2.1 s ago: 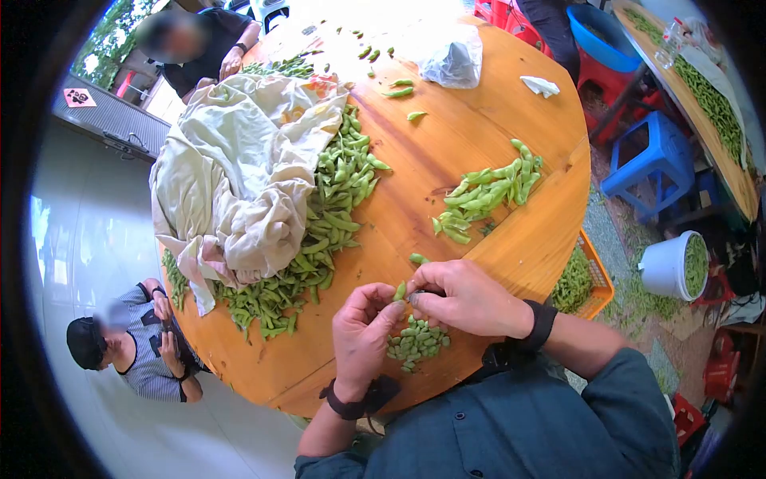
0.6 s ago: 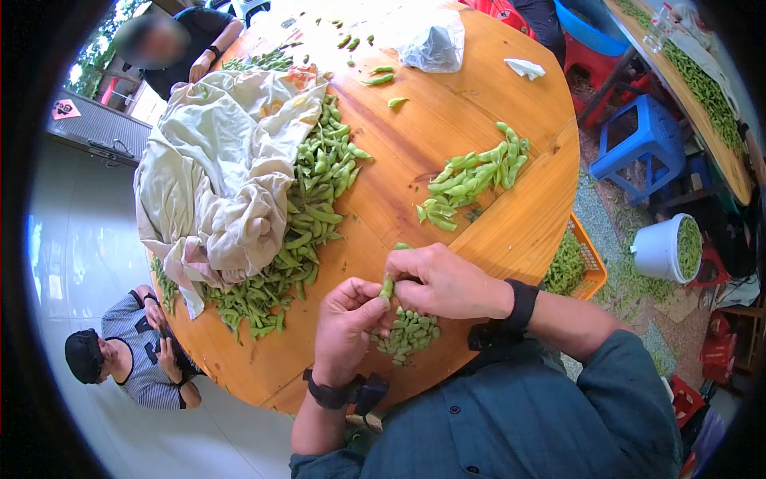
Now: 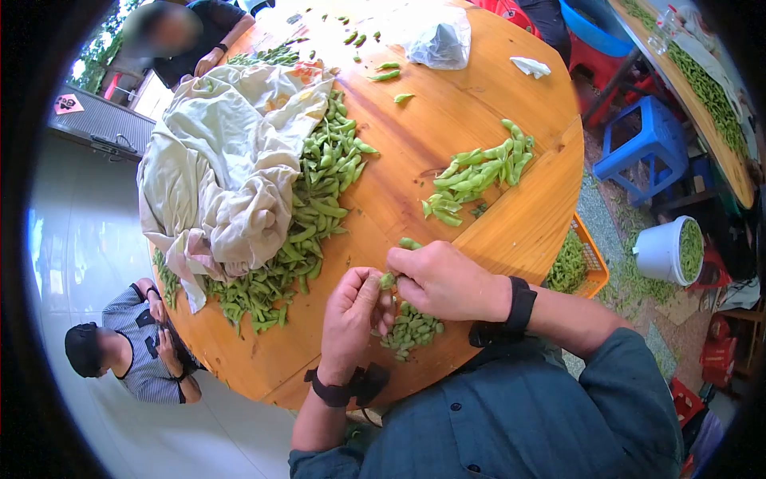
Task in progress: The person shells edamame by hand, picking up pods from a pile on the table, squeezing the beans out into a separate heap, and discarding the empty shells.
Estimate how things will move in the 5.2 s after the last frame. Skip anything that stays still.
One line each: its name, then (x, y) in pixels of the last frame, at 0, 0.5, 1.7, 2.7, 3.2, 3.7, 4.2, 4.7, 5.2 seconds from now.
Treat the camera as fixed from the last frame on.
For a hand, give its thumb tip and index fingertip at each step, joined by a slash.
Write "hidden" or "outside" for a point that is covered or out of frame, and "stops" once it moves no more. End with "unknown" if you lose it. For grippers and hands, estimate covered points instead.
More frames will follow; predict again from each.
short green edamame pod: (388, 280) (392, 290) (410, 230) stops
small green edamame pod: hidden hidden hidden (355, 289) (388, 290) (385, 298) (390, 297) (389, 296) (388, 291)
left hand: (371, 273)/(383, 279) (385, 278)/(384, 281) (369, 315)/(373, 306) (350, 294)/(354, 290) (385, 298)/(386, 299) (370, 291)/(377, 294) (388, 301)/(388, 298) (376, 291)/(387, 296) (384, 290)/(391, 280)
right hand: (403, 278)/(406, 274) (404, 282)/(408, 280) (431, 249)/(431, 242) (403, 288)/(394, 276) (407, 288)/(401, 277) (402, 290)/(394, 286) (403, 291)/(402, 286) (403, 290)/(398, 291) (398, 286)/(407, 280)

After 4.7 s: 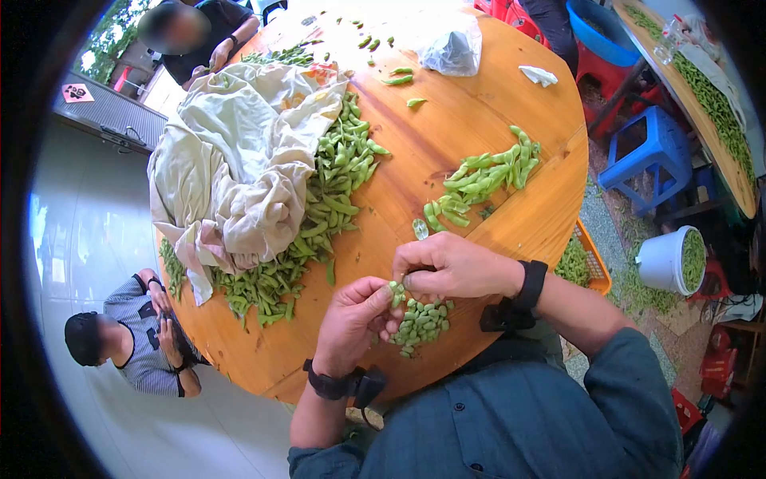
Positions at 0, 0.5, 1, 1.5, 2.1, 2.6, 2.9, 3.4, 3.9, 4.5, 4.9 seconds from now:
small black-handled shelling tool: (420, 271) (412, 278) (418, 276) (423, 274) (441, 286) (424, 274) (428, 269) (425, 274) (451, 218) (438, 240) (420, 296)
small green edamame pod: (397, 291) (397, 287) (394, 284) (393, 287) (399, 285) (400, 285) (404, 285) (398, 286) (426, 211) (416, 201) (416, 201)
green edamame pod: hidden hidden hidden hidden hidden hidden hidden hidden hidden (373, 331) (394, 297)
left hand: (385, 286)/(396, 292) (392, 285)/(399, 277) (397, 288)/(393, 277) (395, 288)/(401, 276) (398, 290)/(404, 279) (401, 291)/(401, 277) (403, 293)/(403, 282) (397, 289)/(397, 280) (379, 305)/(385, 293) (368, 337)/(359, 328) (390, 304)/(383, 297)
right hand: (412, 286)/(406, 287) (407, 282)/(415, 276) (408, 277)/(416, 272) (409, 283)/(410, 280) (410, 276)/(413, 289) (409, 284)/(416, 276) (411, 286)/(417, 295) (409, 284)/(412, 281) (436, 218)/(436, 207) (446, 241)/(437, 234) (413, 300)/(403, 284)

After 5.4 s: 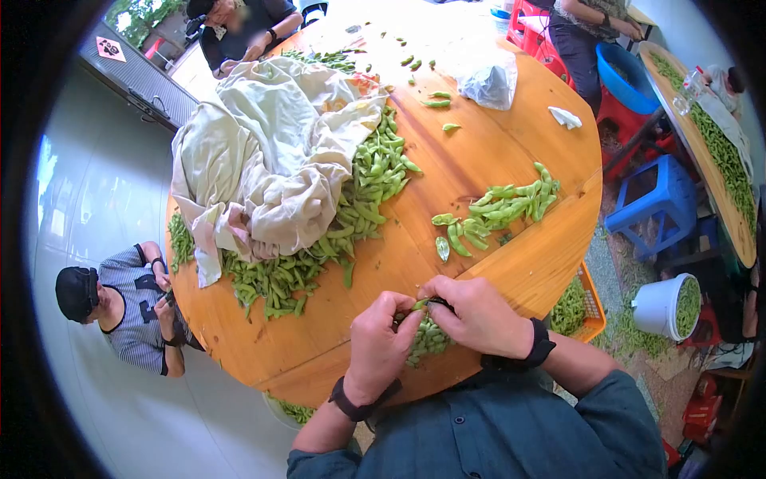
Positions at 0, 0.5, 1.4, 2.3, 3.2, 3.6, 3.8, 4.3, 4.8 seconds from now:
small black-handled shelling tool: (439, 303) (432, 305) (428, 293) hidden hidden (444, 286) (444, 287) (441, 290) (438, 293)
green edamame pod: (420, 305) (422, 308) (416, 296) (414, 289) hidden hidden hidden hidden hidden
green edamame pod: hidden hidden hidden hidden (359, 280) (416, 290) (423, 290) (424, 295) (422, 298)
left hand: (417, 309)/(406, 306) (416, 313)/(409, 309) (407, 290)/(411, 295) (408, 286)/(416, 303) (355, 285)/(344, 278) (411, 294)/(412, 291) (418, 295)/(416, 291) (418, 298)/(419, 297) (419, 303)/(413, 296)
right hand: (434, 305)/(428, 294) (431, 306)/(435, 303) (424, 297)/(422, 293) (419, 291)/(427, 286) (439, 299)/(432, 291) (439, 289)/(433, 277) (437, 292)/(429, 282) (435, 294)/(430, 287) (433, 296)/(435, 294)

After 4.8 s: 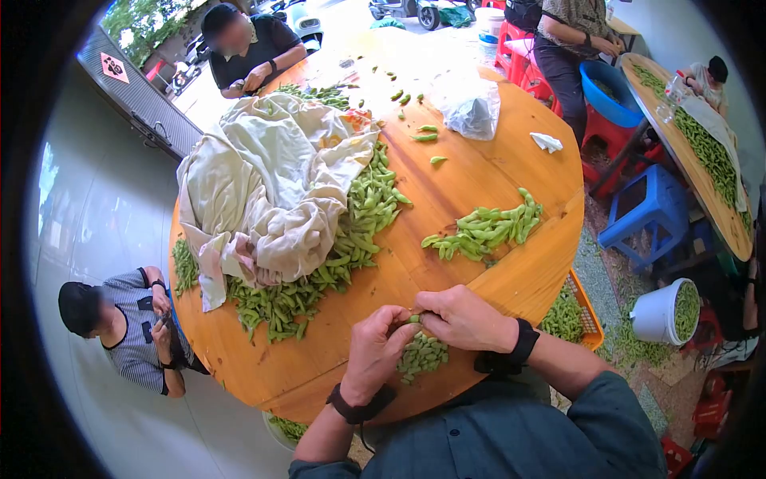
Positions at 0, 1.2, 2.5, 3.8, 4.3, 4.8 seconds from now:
green edamame pod: (414, 319) (414, 312) (413, 318) (469, 233) hidden hidden
left hand: (412, 324)/(406, 318) (405, 308)/(402, 302) (404, 318)/(406, 312) (395, 323)/(394, 313) (410, 318)/(408, 303) (364, 257)/(367, 246)
right hand: (424, 316)/(426, 315) (417, 312)/(412, 309) (418, 312)/(417, 306) (473, 247)/(476, 237) (471, 251)/(474, 242) (462, 263)/(458, 246)

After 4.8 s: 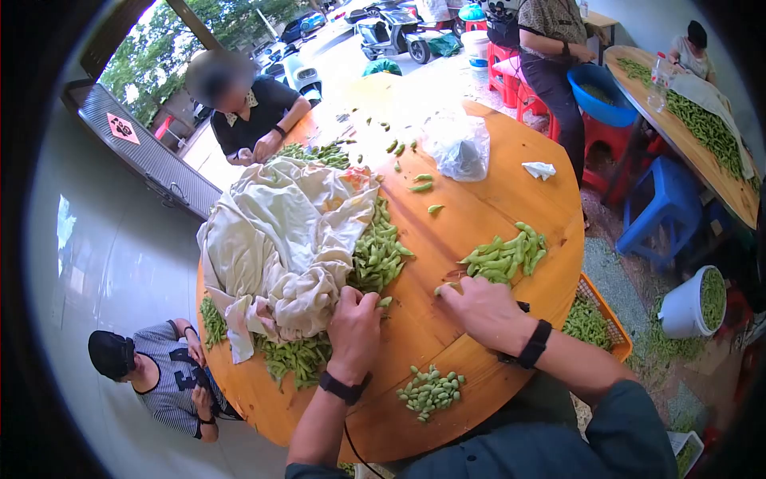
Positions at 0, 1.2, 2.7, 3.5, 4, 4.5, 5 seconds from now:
green edamame pod: (384, 302) (429, 341) (426, 344) (418, 356) stops
left hand: (373, 310)/(375, 300) (426, 353)/(422, 345) (420, 352)/(420, 346) (413, 360)/(412, 355) (415, 360)/(412, 357) (416, 358)/(413, 359) (415, 358)/(419, 363)
right hand: (463, 307)/(458, 292) (438, 344)/(438, 342) (433, 349)/(436, 354) (430, 354)/(436, 353) (432, 349)/(432, 347) (432, 355)/(435, 349) (429, 356)/(427, 350)

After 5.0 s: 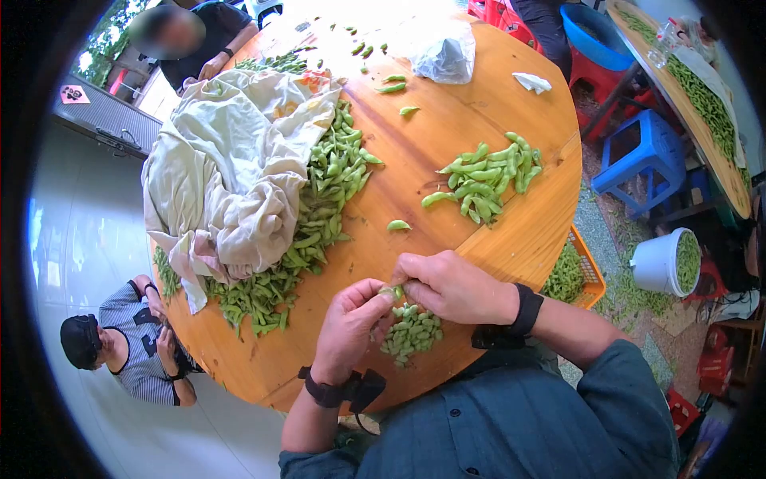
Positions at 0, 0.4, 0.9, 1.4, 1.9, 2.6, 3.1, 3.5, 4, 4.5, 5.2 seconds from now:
small black-handled shelling tool: hidden hidden (425, 286) (425, 278) (424, 278) (446, 253) (447, 241) (447, 232) (440, 252) (432, 260) (433, 265)
small green edamame pod: (399, 225) (399, 225) (399, 225) (399, 225) (399, 225) (399, 225) (399, 225) (399, 225) (420, 255) (419, 264) (414, 273)
green edamame pod: (393, 292) (398, 295) (401, 296) (405, 290) (402, 290) (429, 258) hidden hidden hidden hidden hidden
left hand: (389, 291)/(395, 298) (387, 292)/(395, 300) (394, 298)/(397, 288) (409, 308)/(401, 296) (396, 298)/(403, 295) (384, 300)/(388, 290) (382, 236)/(377, 225) (404, 239)/(387, 238) (416, 261)/(412, 262) (414, 267)/(409, 269) (416, 278)/(405, 276)
right hand: (406, 289)/(403, 282) (400, 301)/(411, 287) (410, 297)/(411, 285) (413, 288)/(408, 275) (411, 287)/(407, 276) (440, 256)/(434, 246) (452, 219)/(442, 202) (449, 236)/(440, 227) (433, 255)/(426, 245) (430, 260)/(427, 254) (428, 269)/(429, 267)

